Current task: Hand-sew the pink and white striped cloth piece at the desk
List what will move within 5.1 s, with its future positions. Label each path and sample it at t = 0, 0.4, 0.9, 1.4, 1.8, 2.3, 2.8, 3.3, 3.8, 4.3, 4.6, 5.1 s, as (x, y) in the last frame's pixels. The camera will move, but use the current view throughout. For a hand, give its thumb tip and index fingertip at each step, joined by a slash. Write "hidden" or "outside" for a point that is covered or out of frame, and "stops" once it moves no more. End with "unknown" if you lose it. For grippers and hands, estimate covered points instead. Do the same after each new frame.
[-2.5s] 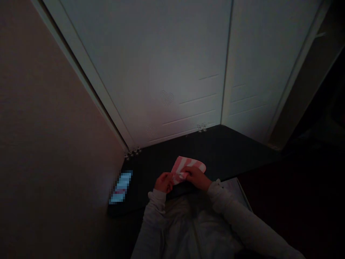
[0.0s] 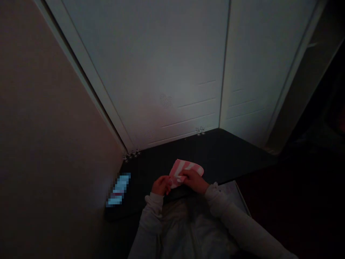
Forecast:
left hand: (169, 176)/(170, 178) (169, 178)/(170, 175) (170, 180)/(169, 177) (170, 179)/(169, 176) (171, 182)/(169, 176) (170, 182)/(168, 176) (170, 179)/(170, 178) (169, 178)/(170, 179) (170, 182)/(170, 176) (172, 184)/(169, 178) (168, 178)/(167, 174) (169, 176)/(170, 178)

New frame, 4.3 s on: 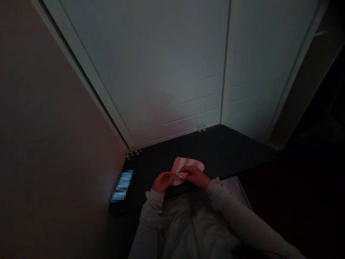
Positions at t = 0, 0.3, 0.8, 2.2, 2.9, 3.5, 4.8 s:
left hand: (173, 180)/(171, 174) (169, 174)/(168, 171) (170, 173)/(172, 174) (171, 178)/(170, 173) stops

